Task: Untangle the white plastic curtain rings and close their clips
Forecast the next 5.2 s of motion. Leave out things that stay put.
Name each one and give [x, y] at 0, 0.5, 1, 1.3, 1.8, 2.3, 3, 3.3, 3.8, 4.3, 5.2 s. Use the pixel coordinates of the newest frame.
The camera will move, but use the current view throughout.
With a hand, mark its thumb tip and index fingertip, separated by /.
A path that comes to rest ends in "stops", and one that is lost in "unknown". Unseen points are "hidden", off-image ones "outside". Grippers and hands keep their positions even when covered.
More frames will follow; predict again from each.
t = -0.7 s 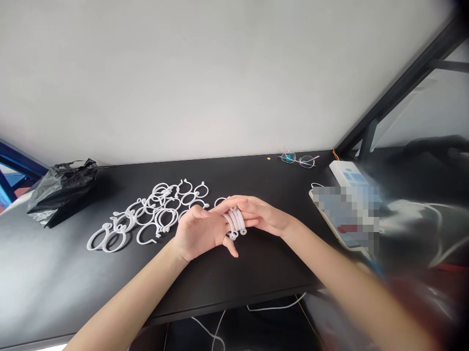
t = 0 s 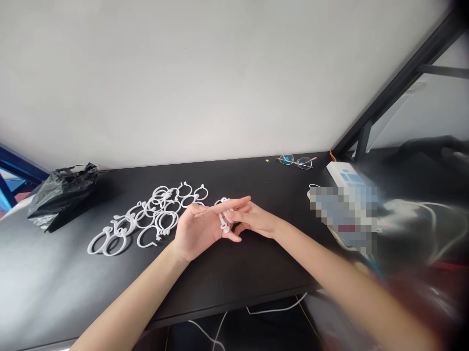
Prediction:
bunch of white curtain rings: [225, 219] [229, 214] [237, 208] [238, 214] [232, 213] [225, 212] [224, 209] [225, 209] [230, 210] [229, 209] [226, 213]
white curtain ring: [221, 204] [221, 204] [221, 204] [221, 204] [221, 204] [224, 201] [232, 206] hidden hidden hidden hidden
left hand: [210, 206]/[248, 203] [208, 196]/[244, 199] [238, 221]/[252, 225] [249, 235]/[260, 228] [243, 227]/[245, 243] [220, 204]/[238, 216] [219, 197]/[229, 193] [225, 203]/[235, 206] [233, 219]/[237, 249] [230, 212]/[222, 198] [228, 214]/[231, 218]
right hand: [224, 216]/[224, 224] [224, 228]/[225, 219] [230, 199]/[227, 210] [230, 196]/[222, 210] [225, 206]/[221, 213] [223, 199]/[221, 199] [237, 198]/[232, 200] [231, 202]/[226, 195] [227, 217]/[227, 215] [228, 223]/[227, 217] [223, 208]/[225, 232]

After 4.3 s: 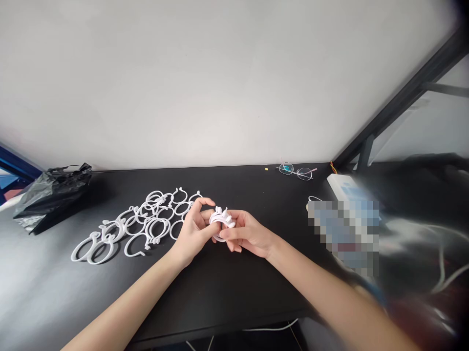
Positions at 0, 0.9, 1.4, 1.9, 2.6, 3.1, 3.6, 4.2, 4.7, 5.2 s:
bunch of white curtain rings: [221, 221] [219, 225] [218, 234] [248, 203] [245, 206] [247, 201] stops
bunch of white curtain rings: hidden hidden hidden hidden [161, 227] [175, 227] [184, 231] [179, 225] [178, 216] [172, 201]
left hand: [224, 223]/[216, 208] [222, 224]/[225, 229] [222, 226]/[230, 234] [231, 226]/[230, 229] [168, 231]/[166, 221] [189, 222]/[193, 218] [188, 233]/[197, 226] [178, 218]/[185, 217] [179, 212]/[182, 207] [175, 199]/[171, 181]
right hand: [220, 236]/[220, 229] [217, 220]/[217, 245] [226, 231]/[231, 261] [242, 200]/[257, 211] [240, 200]/[242, 207] [240, 203]/[241, 211] [237, 207]/[239, 215] [236, 209]/[237, 217] stops

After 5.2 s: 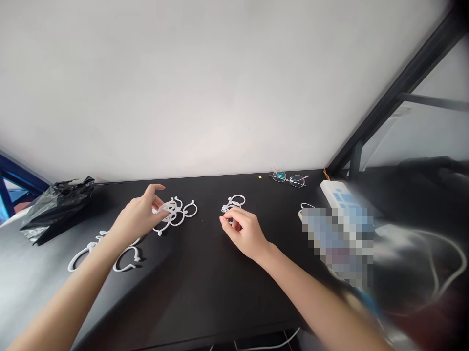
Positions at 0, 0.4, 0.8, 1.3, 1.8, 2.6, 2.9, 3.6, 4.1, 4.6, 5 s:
bunch of white curtain rings: [166, 211] [162, 204] [171, 216] [173, 217] [178, 222] [177, 215] [177, 208] [187, 228] [207, 227] [201, 235] [203, 241]
left hand: [168, 208]/[166, 191] [164, 191]/[170, 184] [182, 217]/[183, 212] [179, 219]/[184, 206] [180, 229]/[187, 216] [181, 207]/[184, 198] [191, 221]/[197, 216] [188, 232]/[198, 222] [209, 229]/[210, 207] [207, 230]/[213, 215] [209, 227]/[218, 216]
right hand: [224, 219]/[226, 227] [224, 218]/[227, 226] [224, 218]/[226, 226] [224, 219]/[226, 227] [223, 219]/[226, 228] [224, 218]/[226, 228] [224, 219]/[226, 228] [223, 220]/[226, 228] [210, 243]/[211, 218] [213, 233]/[213, 228] [209, 236]/[211, 230]

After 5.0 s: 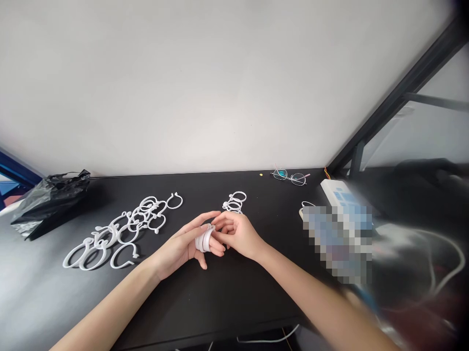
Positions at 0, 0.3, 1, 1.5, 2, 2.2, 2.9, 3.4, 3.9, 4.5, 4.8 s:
left hand: [210, 224]/[220, 214] [214, 236]/[220, 212] [213, 232]/[208, 198] [218, 244]/[216, 206] [220, 241]/[215, 204] [220, 241]/[214, 204] [221, 243]/[220, 210] [222, 238]/[226, 221] [220, 237]/[226, 223] [224, 241]/[228, 228] [222, 242]/[228, 228]
right hand: [210, 233]/[212, 227] [216, 231]/[210, 227] [210, 229]/[202, 220] [207, 246]/[201, 221] [210, 235]/[200, 225] [210, 236]/[203, 225] [208, 245]/[205, 231] [207, 239]/[206, 235] stops

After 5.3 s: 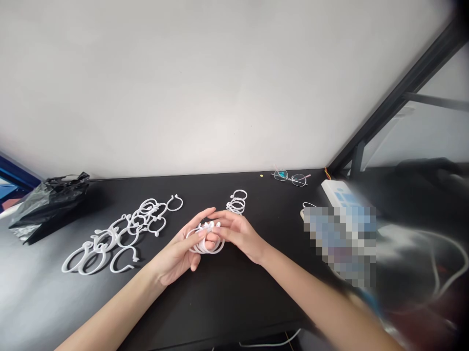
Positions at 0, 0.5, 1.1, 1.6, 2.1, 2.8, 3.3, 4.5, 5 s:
bunch of white curtain rings: [207, 238] [212, 237] [209, 234] [210, 238] [209, 234] [205, 235] [202, 238] [233, 211] [232, 210]
left hand: [208, 229]/[213, 209] [214, 239]/[218, 213] [213, 236]/[216, 228] [216, 242]/[206, 254] [209, 241]/[220, 224] [211, 231]/[211, 233] [211, 225]/[215, 236] [139, 220]/[145, 209] [143, 210]/[141, 210]
right hand: [212, 229]/[207, 220] [212, 242]/[212, 231] [207, 244]/[209, 256] [209, 230]/[204, 258] [208, 233]/[202, 258] [206, 238]/[205, 257] [200, 264]/[217, 272] [234, 205]/[239, 210] [237, 204]/[238, 208]

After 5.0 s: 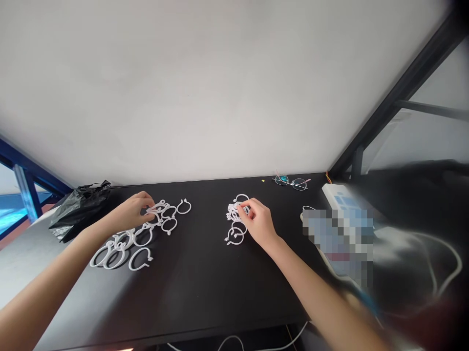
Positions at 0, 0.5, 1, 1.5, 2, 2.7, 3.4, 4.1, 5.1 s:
bunch of white curtain rings: [157, 211] [196, 216] [218, 220] [212, 213] [226, 230] [221, 224] [226, 220] [216, 213] [211, 210]
left hand: [157, 213]/[155, 214] [200, 214]/[197, 204] [217, 213]/[223, 199] [228, 236]/[237, 231] [241, 262]/[248, 261] [231, 231]/[224, 241] [223, 219]/[227, 218] [203, 212]/[207, 216] [211, 209]/[211, 201]
right hand: [239, 207]/[240, 212] [236, 212]/[236, 214] [231, 221]/[229, 215] [230, 215]/[230, 209] [220, 234]/[212, 231] [225, 218]/[219, 222] [231, 210]/[229, 212] [230, 212]/[227, 211] [231, 225]/[234, 223]

